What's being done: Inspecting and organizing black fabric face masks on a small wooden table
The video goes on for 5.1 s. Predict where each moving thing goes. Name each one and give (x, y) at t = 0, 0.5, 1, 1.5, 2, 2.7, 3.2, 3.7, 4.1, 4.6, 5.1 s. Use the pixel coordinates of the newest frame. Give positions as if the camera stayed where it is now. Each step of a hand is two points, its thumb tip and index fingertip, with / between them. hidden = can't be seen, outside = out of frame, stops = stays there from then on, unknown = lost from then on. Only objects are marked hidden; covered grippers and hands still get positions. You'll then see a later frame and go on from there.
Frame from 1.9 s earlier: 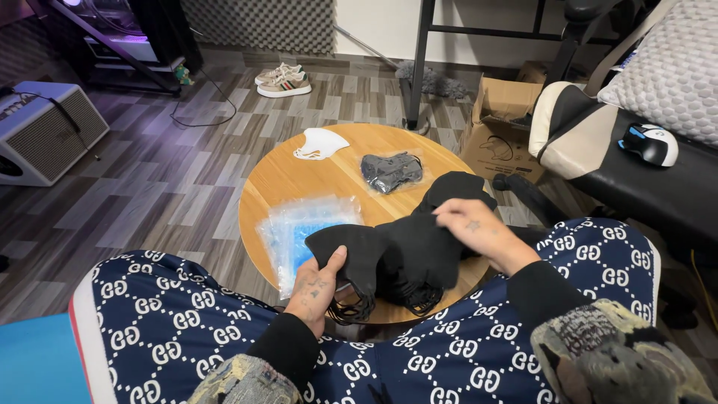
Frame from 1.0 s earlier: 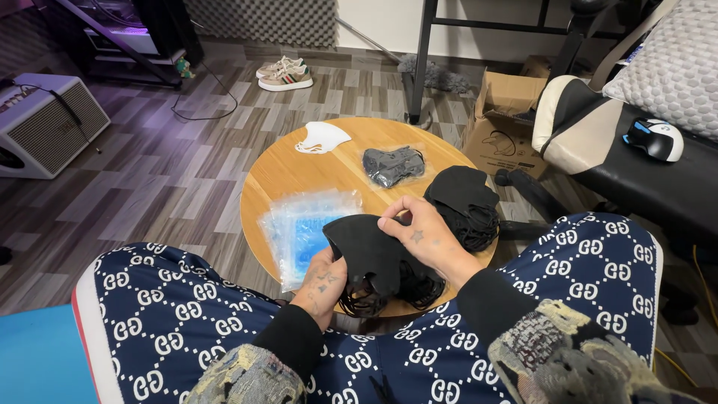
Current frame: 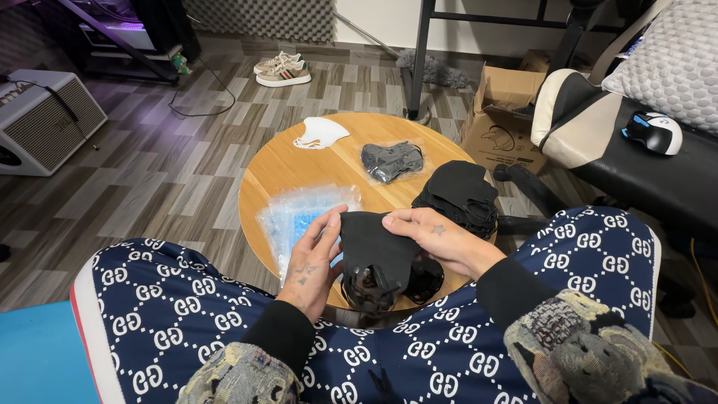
stack of black face masks: (375, 251) (374, 249) (353, 244) (353, 241) (348, 239) (353, 246) (368, 246) (378, 246) (374, 246) (369, 244) (356, 242)
black face mask: hidden hidden (401, 235) (401, 235) (423, 219) (366, 241) hidden hidden hidden hidden hidden
left hand: (338, 216)/(348, 207) (372, 221)/(372, 235) (353, 236)/(347, 240) (355, 234)/(349, 238) (342, 238)/(350, 238) (363, 239)/(364, 238) (342, 199)/(355, 228) (345, 212)/(350, 210) (332, 217)/(345, 209) (371, 239)/(372, 251) (355, 237)/(345, 247)
right hand: (383, 220)/(373, 231) (378, 221)/(375, 228) (409, 241)/(417, 220) (417, 242)/(427, 217) (445, 206)/(437, 198) (383, 228)/(387, 220) (385, 224)/(389, 217) (380, 216)/(374, 224) (383, 214)/(376, 232) (379, 211)/(374, 221) (409, 249)/(416, 217)

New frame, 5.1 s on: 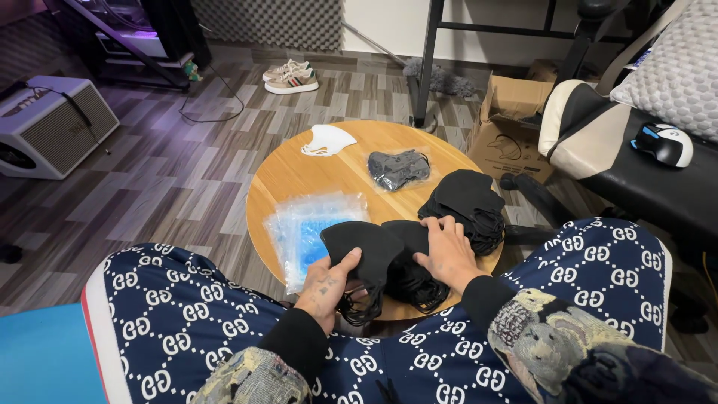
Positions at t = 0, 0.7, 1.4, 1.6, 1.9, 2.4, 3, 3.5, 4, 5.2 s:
stack of black face masks: (365, 250) (363, 250) (354, 247) (353, 250) (362, 254) (375, 254) (381, 254) (381, 256) (364, 252) (354, 249)
black face mask: (408, 244) (408, 244) (422, 247) (380, 255) (373, 249) hidden hidden hidden hidden hidden
black face mask: hidden hidden hidden hidden hidden hidden hidden hidden (410, 246) (437, 230)
left hand: (364, 245)/(353, 254) (358, 249)/(365, 253) (361, 240)/(357, 246) (367, 242)/(368, 246) (372, 248)/(371, 251) (370, 230)/(375, 248) (343, 222)/(355, 212) (371, 224)/(373, 237) (360, 242)/(357, 250) (353, 238)/(346, 241)
right hand: (417, 257)/(424, 225) (426, 244)/(432, 221) (431, 221)/(417, 220) (395, 232)/(389, 229) (391, 233)/(392, 225) (395, 227)/(398, 218) (395, 224)/(385, 241) (390, 224)/(385, 238) (417, 236)/(419, 223) (453, 205)/(453, 208)

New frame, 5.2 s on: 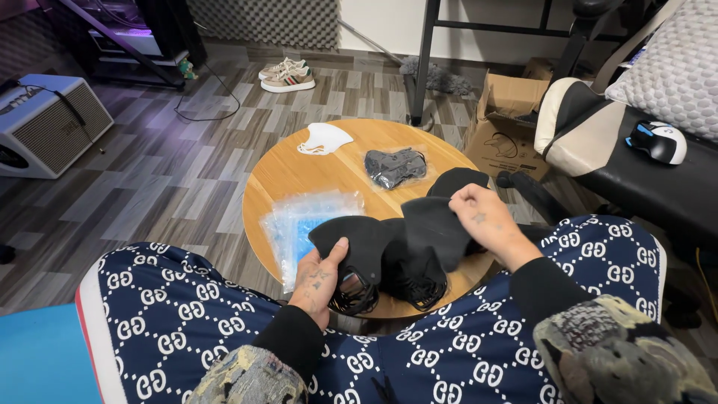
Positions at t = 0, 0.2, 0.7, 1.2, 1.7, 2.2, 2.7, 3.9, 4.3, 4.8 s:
stack of black face masks: (352, 247) (353, 248) (361, 253) (373, 256) (383, 254) (381, 252) (379, 253) (357, 251) (357, 250) (352, 247)
black face mask: (434, 228) (419, 243) (374, 249) hidden hidden hidden hidden hidden hidden hidden
black face mask: hidden hidden hidden hidden hidden hidden hidden (404, 242) (404, 242) (428, 234)
left hand: (351, 235)/(344, 239) (354, 236)/(348, 240) (367, 234)/(366, 239) (359, 216)/(365, 238) (341, 217)/(353, 209) (339, 217)/(355, 209) (380, 241)/(384, 251) (353, 243)/(344, 244) (353, 242)/(345, 243) (348, 237)/(344, 239)
right hand: (450, 203)/(451, 205) (423, 212)/(413, 214) (393, 230)/(397, 226) (394, 227)/(396, 223) (392, 219)/(389, 239) (390, 221)/(376, 235) (386, 221)/(380, 235) (415, 251)/(425, 223) (418, 243)/(425, 229) (439, 210)/(430, 208)

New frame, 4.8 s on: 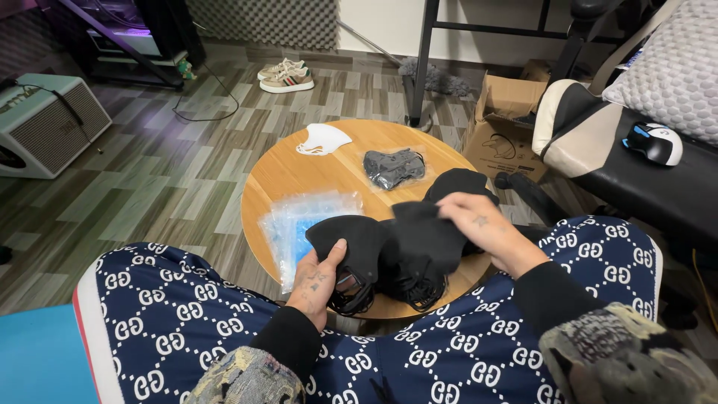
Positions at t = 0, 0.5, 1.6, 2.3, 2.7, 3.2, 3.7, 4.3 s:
stack of black face masks: (350, 247) (357, 251) (377, 251) (377, 254) (383, 250) (370, 243) (349, 252) (348, 252)
black face mask: (426, 233) (371, 248) hidden hidden hidden hidden hidden hidden
left hand: (346, 237)/(342, 239) (366, 236)/(365, 236) (332, 217)/(344, 204) (335, 218)/(352, 210) (378, 239)/(372, 236) (374, 235)/(368, 239) (347, 243)/(343, 250) (349, 242)/(343, 246)
right hand: (437, 210)/(428, 208) (389, 231)/(396, 222) (385, 222)/(381, 236) (380, 229)/(384, 242) (385, 225)/(388, 231) (380, 217)/(380, 226) (416, 258)/(424, 226) (427, 226)/(428, 219)

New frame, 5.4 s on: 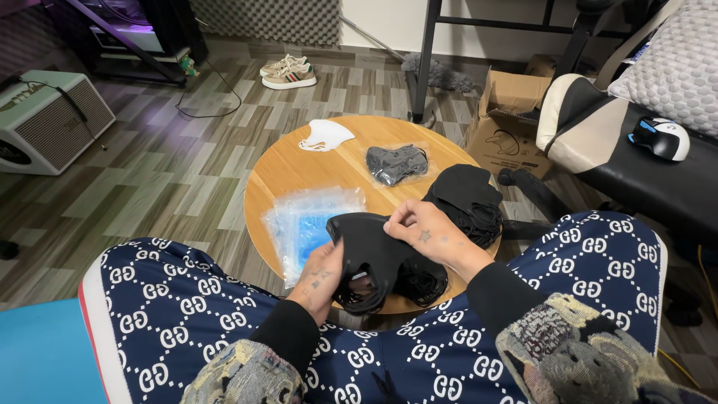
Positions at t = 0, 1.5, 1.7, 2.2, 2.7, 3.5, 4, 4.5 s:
stack of black face masks: (362, 249) (390, 258) (389, 240) (396, 233) (398, 234) (400, 236) stops
left hand: (360, 222)/(371, 244) (380, 238)/(373, 235) (374, 229)/(368, 234) (320, 239)/(289, 245) (299, 252)/(277, 245) (315, 240)/(303, 230) (325, 237)/(320, 237) (336, 229)/(310, 228)
right hand: (385, 230)/(391, 227) (389, 219)/(388, 238) (406, 194)/(407, 207) (401, 222)/(405, 224) (404, 224)/(408, 226) stops

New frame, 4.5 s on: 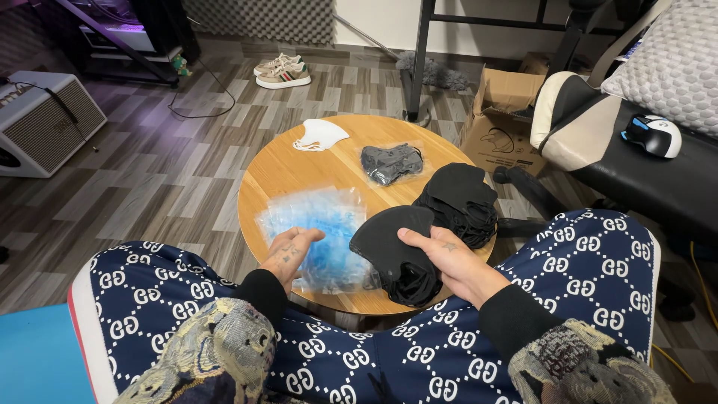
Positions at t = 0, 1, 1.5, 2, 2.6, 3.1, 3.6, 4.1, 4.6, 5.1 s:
stack of black face masks: (390, 240) (392, 242) (393, 243) (393, 240) (406, 198) (380, 232) (367, 246) (370, 227) (364, 231) (322, 190)
clear plastic bag: (325, 251) (326, 263) (332, 271) (327, 263) (345, 238) (352, 241) (359, 242) (361, 227) (368, 227) (318, 190)
left hand: (328, 230)/(302, 229) (323, 238)/(315, 223) (328, 257)/(303, 202) (325, 219)/(305, 216) (343, 214)/(341, 201) (370, 225)/(368, 211) (375, 214)/(376, 204) (334, 185)/(314, 168) (365, 216)/(355, 224) (312, 179)/(311, 190)
right hand: (394, 229)/(398, 230) (400, 232)/(404, 234) (402, 233)/(402, 235) (396, 231)/(399, 231) (411, 192)/(418, 175) (366, 228)/(383, 222) (383, 219)/(386, 223) (391, 224)/(392, 219) (367, 221)/(366, 224) (429, 210)/(414, 215)

